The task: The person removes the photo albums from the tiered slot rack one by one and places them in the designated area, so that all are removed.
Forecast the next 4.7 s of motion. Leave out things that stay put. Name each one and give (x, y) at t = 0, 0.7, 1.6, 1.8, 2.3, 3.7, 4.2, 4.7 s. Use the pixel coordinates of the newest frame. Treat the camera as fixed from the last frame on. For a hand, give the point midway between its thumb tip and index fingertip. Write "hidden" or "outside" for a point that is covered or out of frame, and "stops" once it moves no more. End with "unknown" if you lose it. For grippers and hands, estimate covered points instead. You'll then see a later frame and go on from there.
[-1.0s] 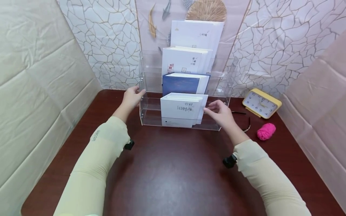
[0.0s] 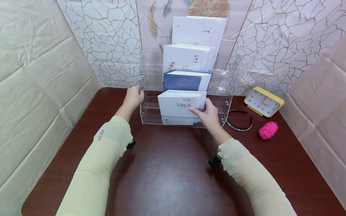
white photo album with black Chinese title: (180, 108) (174, 106) (180, 99) (180, 98) (186, 94) hidden (266, 156) (264, 156)
right hand: (198, 106) (190, 100) (198, 95) (199, 94) (205, 90) unknown

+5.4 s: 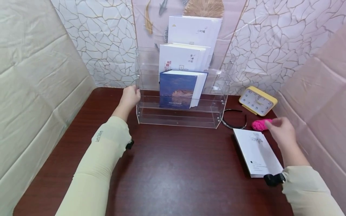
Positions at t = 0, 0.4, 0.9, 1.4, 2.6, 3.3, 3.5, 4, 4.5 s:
blue photo album: (181, 90) (181, 90) (181, 90) (181, 91) (176, 88) (171, 87) (171, 86) (179, 79) (184, 72)
right hand: (270, 121) (241, 85) (213, 82) (203, 87) (193, 81) (189, 79) (189, 79) (197, 73) (203, 64)

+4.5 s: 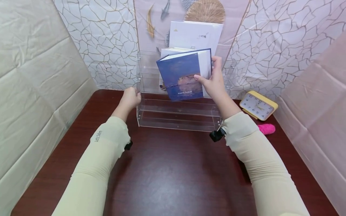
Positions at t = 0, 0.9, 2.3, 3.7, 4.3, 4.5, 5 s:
blue photo album: (185, 76) (210, 109) (215, 156) stops
white photo album with yellow armchair drawing: (171, 53) (171, 53) (171, 53) (171, 53) (184, 71) stops
right hand: (204, 68) (232, 100) (231, 145) (213, 68) (202, 70) stops

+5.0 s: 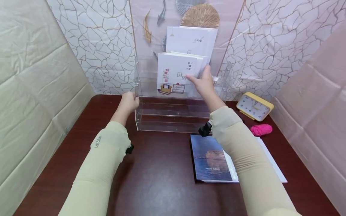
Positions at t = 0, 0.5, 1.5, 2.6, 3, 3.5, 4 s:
white photo album with yellow armchair drawing: (181, 74) (172, 72) (174, 68) (184, 60) (184, 58) (192, 58) (173, 129)
right hand: (197, 71) (191, 65) (192, 60) (203, 52) (205, 48) (214, 50) (192, 118)

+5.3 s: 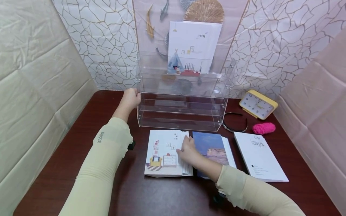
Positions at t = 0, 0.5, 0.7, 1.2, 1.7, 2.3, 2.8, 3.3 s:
white photo album with blue tent drawing: (192, 49) (192, 49) (192, 49) (192, 49) (193, 49) (183, 40) (183, 39) (198, 25)

